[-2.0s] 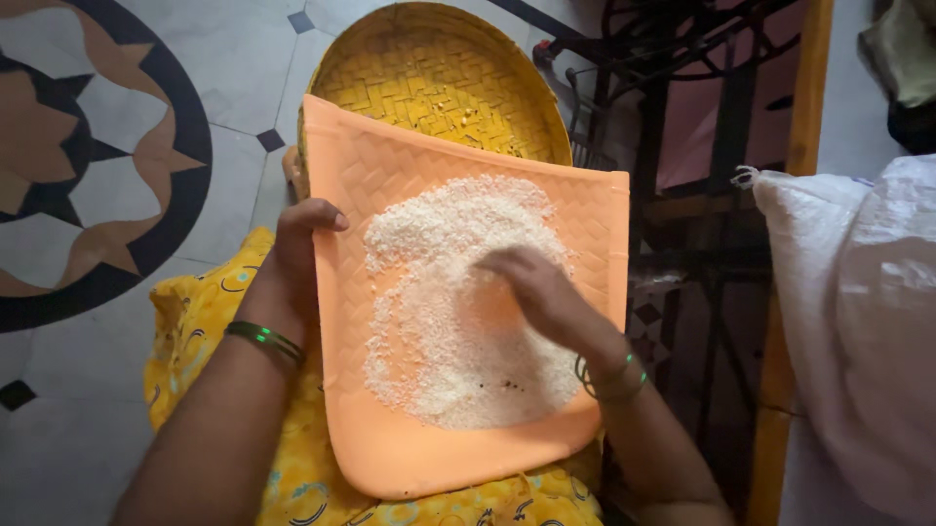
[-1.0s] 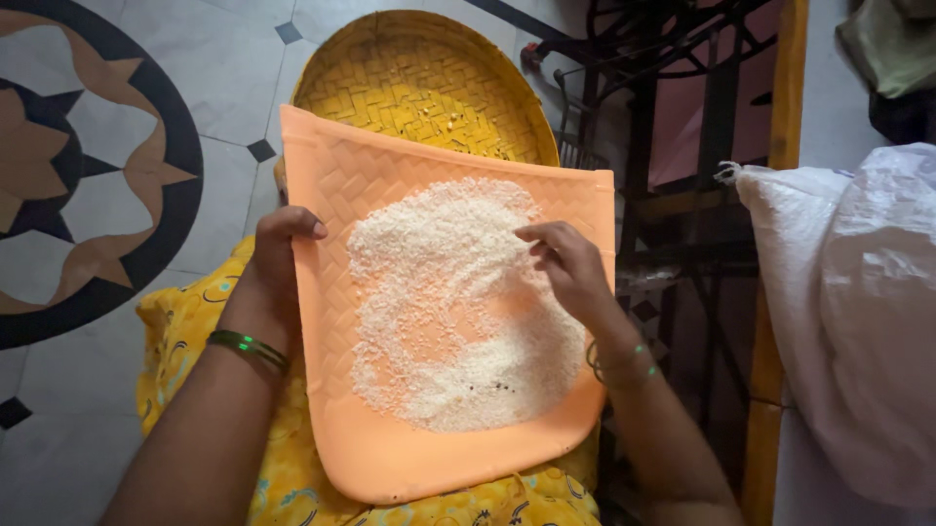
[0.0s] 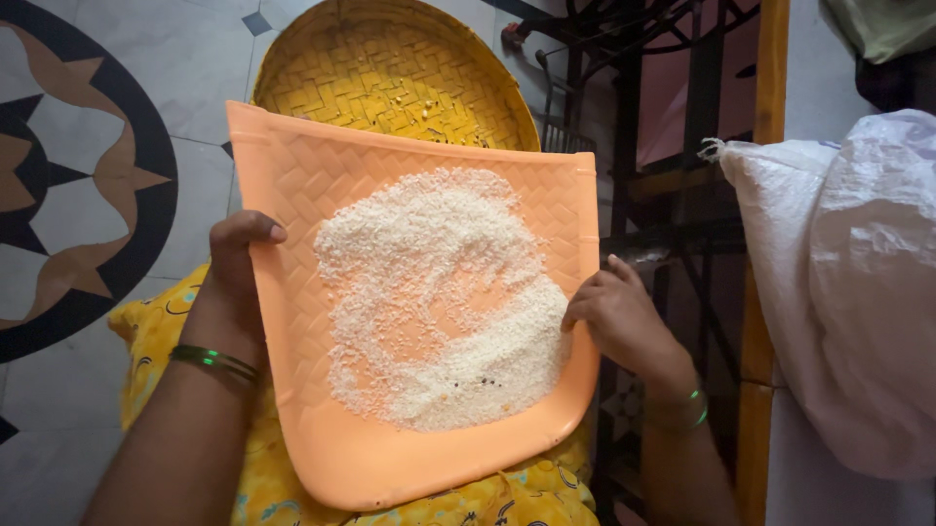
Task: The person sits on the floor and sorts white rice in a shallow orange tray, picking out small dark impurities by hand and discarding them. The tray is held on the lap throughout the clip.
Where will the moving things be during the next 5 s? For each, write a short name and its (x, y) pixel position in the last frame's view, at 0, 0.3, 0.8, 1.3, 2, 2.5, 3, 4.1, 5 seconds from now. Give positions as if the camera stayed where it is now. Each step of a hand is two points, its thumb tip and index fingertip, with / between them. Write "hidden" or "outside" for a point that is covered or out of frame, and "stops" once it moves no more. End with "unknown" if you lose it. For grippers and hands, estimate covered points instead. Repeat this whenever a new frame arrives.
left hand: (274, 230)/(327, 173) (277, 228)/(327, 177) (274, 228)/(335, 170) (295, 221)/(325, 191) (287, 228)/(333, 174) (280, 225)/(334, 165) (285, 215)/(335, 166) (276, 223)/(325, 158) (279, 225)/(332, 167)
right hand: (589, 315)/(569, 329) (533, 350)/(538, 362) (545, 303)/(520, 304) (487, 259)/(450, 241) (551, 262)/(530, 233) (531, 334)/(513, 329) (501, 401)/(484, 412) (470, 275)/(471, 268) (492, 279)/(492, 267)

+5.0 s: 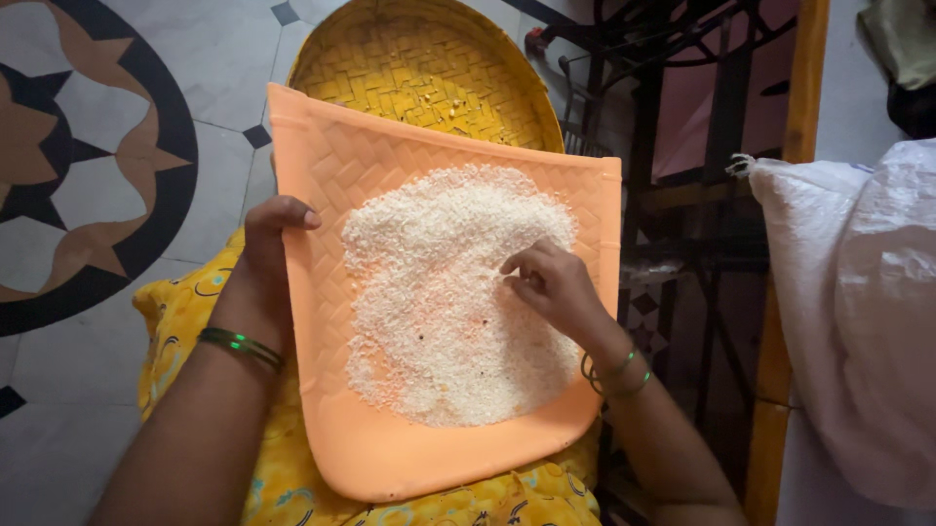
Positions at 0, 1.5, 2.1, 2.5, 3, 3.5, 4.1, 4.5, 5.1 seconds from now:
left hand: (307, 218)/(358, 164) (307, 216)/(362, 167) (312, 219)/(340, 179) (311, 222)/(343, 189) (314, 216)/(350, 186) (321, 216)/(337, 199) (318, 219)/(354, 187) (319, 220)/(351, 192) (305, 206)/(331, 181)
right hand: (507, 282)/(507, 270) (503, 277)/(509, 281) (460, 284)/(461, 282) (494, 272)/(493, 264) (450, 297)/(451, 296) (513, 184)/(516, 188) (435, 315)/(436, 310) (443, 304)/(447, 299) (540, 263)/(541, 252)

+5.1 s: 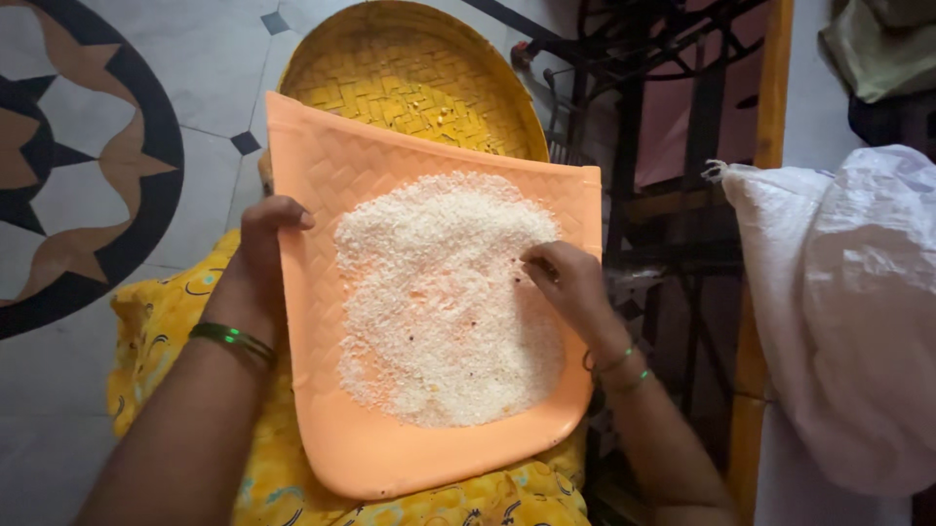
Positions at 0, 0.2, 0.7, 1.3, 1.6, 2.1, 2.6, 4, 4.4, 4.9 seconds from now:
left hand: (297, 208)/(322, 184) (300, 220)/(344, 169) (300, 217)/(352, 162) (302, 216)/(334, 182) (308, 220)/(337, 200) (308, 227)/(355, 198) (309, 223)/(345, 198) (310, 223)/(341, 189) (307, 220)/(333, 201) (313, 220)/(328, 210)
right hand: (528, 265)/(529, 254) (515, 266)/(517, 257) (534, 263)/(539, 261) (519, 240)/(517, 239) (492, 208)/(489, 188) (399, 289)/(373, 280) (400, 283)/(385, 271) (508, 237)/(493, 228) (484, 328)/(487, 320) (470, 324)/(471, 319)

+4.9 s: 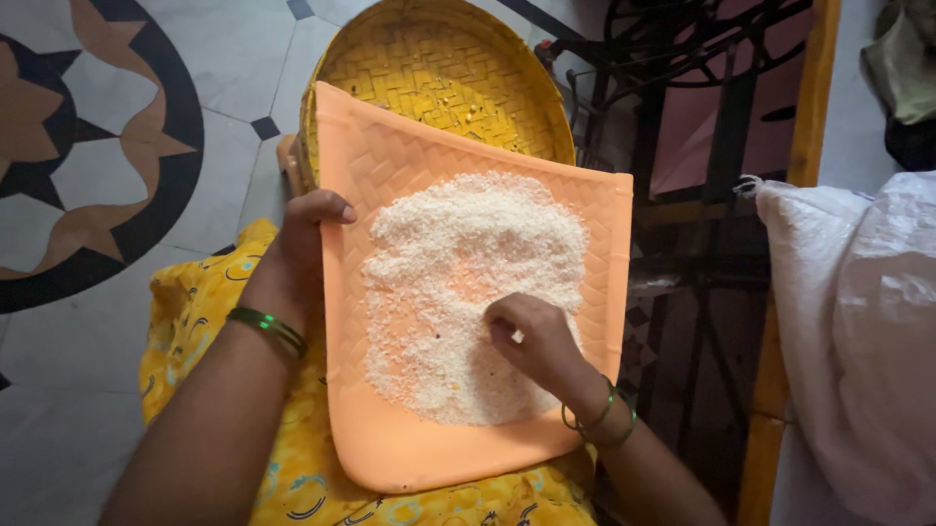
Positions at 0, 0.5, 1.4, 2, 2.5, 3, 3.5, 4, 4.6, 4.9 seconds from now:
left hand: (341, 215)/(355, 205) (339, 215)/(369, 185) (338, 217)/(372, 201) (341, 212)/(380, 194) (337, 214)/(379, 181) (336, 217)/(378, 185) (338, 216)/(364, 190) (342, 214)/(372, 190) stops
right hand: (489, 325)/(491, 321) (444, 352)/(442, 344) (479, 348)/(464, 358) (544, 296)/(522, 283) (525, 294)/(505, 287) (459, 362)/(459, 356) (458, 308)/(466, 306) (434, 306)/(442, 306) (436, 345)/(418, 343) (407, 385)/(370, 382)

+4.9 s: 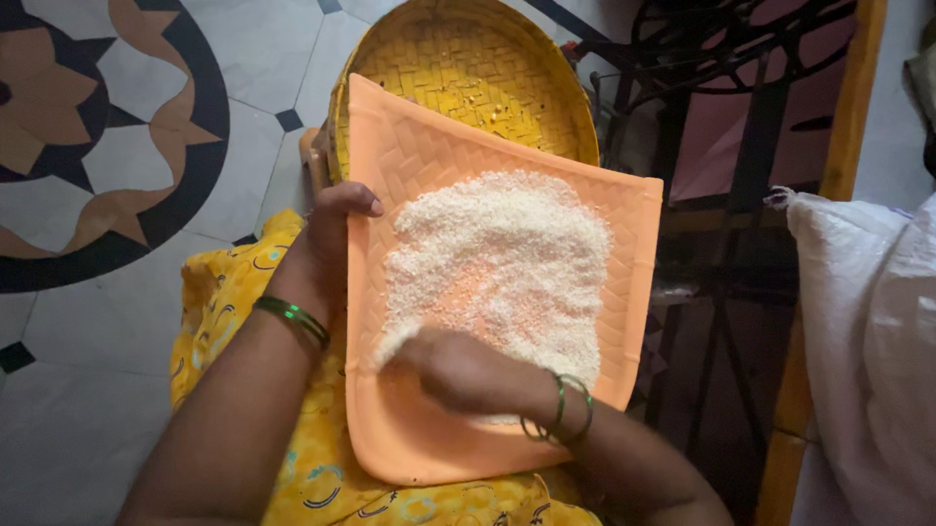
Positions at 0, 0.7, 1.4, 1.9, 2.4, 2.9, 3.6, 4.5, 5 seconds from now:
left hand: (375, 207)/(405, 186) (371, 200)/(393, 184) (373, 202)/(409, 170) (375, 202)/(405, 183) (361, 198)/(380, 182) (370, 207)/(419, 156) (366, 207)/(392, 184) (376, 204)/(416, 165) (373, 194)/(380, 175)
right hand: (429, 375)/(393, 369) (516, 347)/(500, 350) (450, 319)/(448, 313) (461, 285)/(464, 292) (579, 285)/(572, 273) (554, 338)/(551, 341) (591, 300)/(567, 301) (585, 300)/(572, 289) (542, 318)/(519, 301)

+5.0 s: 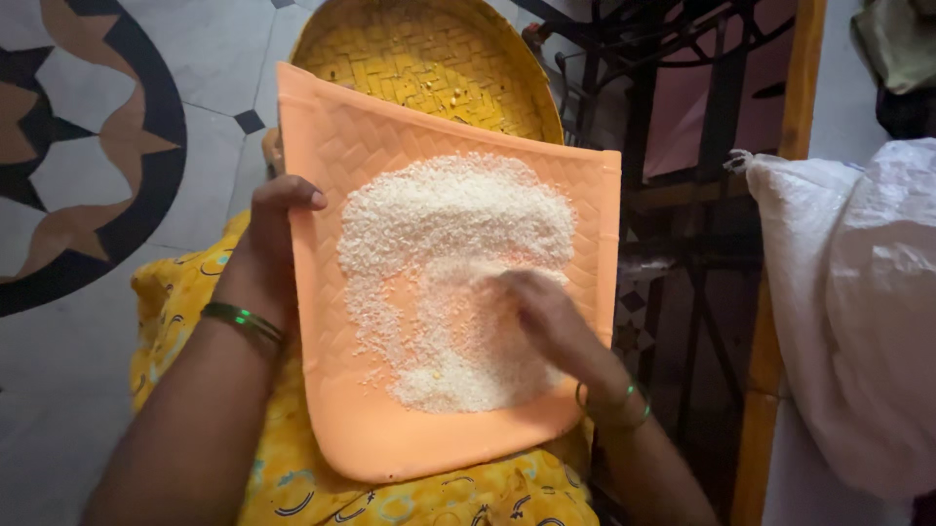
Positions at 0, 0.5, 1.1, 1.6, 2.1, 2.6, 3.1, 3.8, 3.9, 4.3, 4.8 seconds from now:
left hand: (318, 189)/(326, 169) (307, 192)/(328, 168) (312, 195)/(326, 160) (309, 196)/(322, 147) (314, 192)/(326, 180) (312, 193)/(317, 182) (308, 200)/(325, 174) (307, 203)/(347, 167) (310, 195)/(331, 172) (306, 200)/(335, 164) (311, 200)/(330, 159)
right hand: (508, 302)/(483, 287) (481, 284)/(476, 276) (430, 266)/(435, 265) (482, 260)/(491, 256) (461, 271)/(464, 264) (513, 136)/(520, 117) (477, 309)/(470, 304) (501, 285)/(481, 259) (518, 290)/(500, 268) (490, 303)/(480, 291) (461, 258)/(462, 248)

